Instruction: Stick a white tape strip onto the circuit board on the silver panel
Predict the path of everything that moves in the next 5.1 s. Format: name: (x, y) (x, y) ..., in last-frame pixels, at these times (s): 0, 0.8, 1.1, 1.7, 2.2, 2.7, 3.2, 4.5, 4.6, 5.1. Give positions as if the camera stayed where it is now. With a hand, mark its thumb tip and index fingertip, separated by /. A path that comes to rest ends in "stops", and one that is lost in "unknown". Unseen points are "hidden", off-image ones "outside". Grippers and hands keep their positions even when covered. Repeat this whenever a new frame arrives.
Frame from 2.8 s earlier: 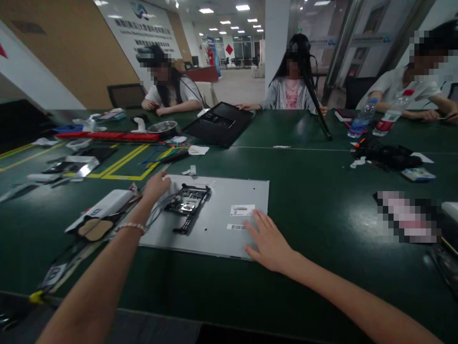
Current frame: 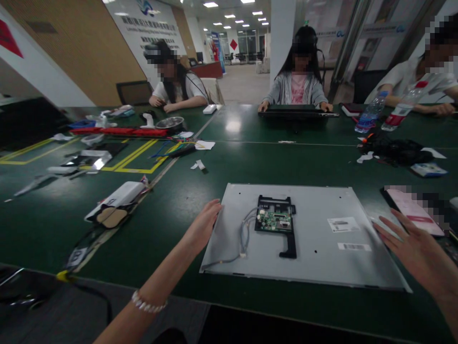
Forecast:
silver metal panel: (295, 227) (307, 224) stops
green circuit board in black bracket: (274, 217) (290, 220) (299, 221) (304, 222) (303, 220) (305, 219) (308, 222) (312, 219) stops
white tape strip: (198, 165) (198, 165) (198, 165) (198, 165) (204, 164) (205, 162) (235, 182) (259, 199) (259, 199) (275, 200)
left hand: (223, 206)/(223, 201) (279, 238)/(282, 194) (288, 239)/(289, 195) (266, 199)/(264, 178) (210, 170)/(207, 166) (209, 168)/(208, 169) (232, 189)/(236, 185) (257, 223)/(249, 197) (257, 219)/(253, 196) (270, 210)/(271, 209)

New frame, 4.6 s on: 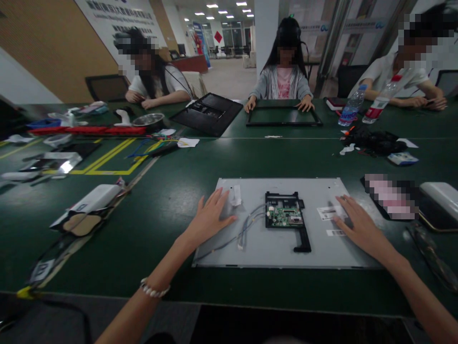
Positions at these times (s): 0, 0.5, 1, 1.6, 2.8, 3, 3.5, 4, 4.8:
white tape strip: (236, 195) (250, 196) (304, 216) (312, 196) (310, 199) (310, 199) (312, 203) (306, 213) (308, 213)
left hand: (234, 215)/(230, 192) (244, 206)/(247, 204) (298, 228)/(301, 225) (252, 202)/(255, 203) (266, 201)/(268, 179) (266, 224)/(276, 184) (265, 224)/(273, 187) (287, 230)/(293, 196) (308, 234)/(305, 217)
right hand: (336, 219)/(337, 198) (332, 213)/(330, 195) (308, 208)/(300, 207) (324, 195)/(321, 191) (320, 199)/(318, 196) (321, 198)/(319, 196) (322, 201)/(322, 200) (314, 210)/(318, 208) (315, 214)/(315, 211)

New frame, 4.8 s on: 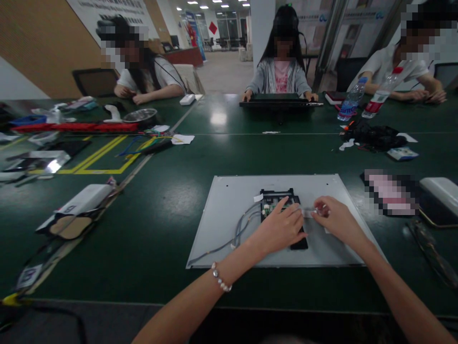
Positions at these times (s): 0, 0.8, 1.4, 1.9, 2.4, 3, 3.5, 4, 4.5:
white tape strip: (308, 212) (306, 210) (307, 208) (311, 213) (310, 214) (312, 235) (307, 230) (299, 232) (300, 233)
left hand: (308, 235)/(304, 217) (265, 203)/(264, 195) (274, 214)/(265, 196) (275, 215)/(266, 194) (273, 220)/(263, 194) (309, 273)/(307, 241) (318, 264)/(309, 235) (314, 266)/(309, 236) (314, 266)/(310, 237)
right hand: (314, 213)/(315, 210) (311, 211)/(306, 209) (309, 210)/(301, 204) (321, 206)/(314, 199) (322, 215)/(321, 214) (323, 234)/(325, 237) (319, 231)/(317, 230) (313, 254)/(301, 233) (314, 255)/(304, 232)

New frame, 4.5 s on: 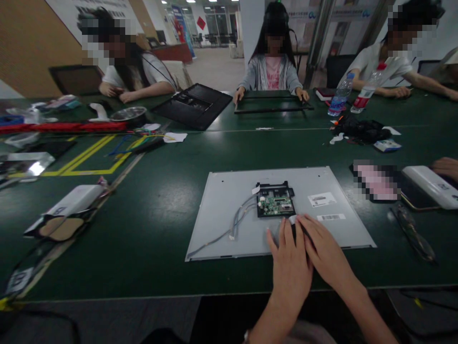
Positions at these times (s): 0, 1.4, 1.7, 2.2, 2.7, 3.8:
silver metal panel: (273, 206) (253, 207) (236, 205) (222, 203) (206, 200) (193, 198)
green circuit board in black bracket: (276, 203) (276, 203) (276, 203) (276, 203) (276, 203) (178, 182)
white tape strip: (293, 220) (270, 218) stops
left hand: (307, 249)/(302, 223) (350, 257)/(339, 223) (318, 248)/(316, 218) (292, 241)/(288, 214) (269, 233)/(260, 210) (186, 198)/(184, 185)
right hand: (306, 239)/(297, 219) (336, 221)/(332, 206) (318, 226)/(310, 208) (297, 226)/(285, 202) (267, 220)/(256, 207) unknown

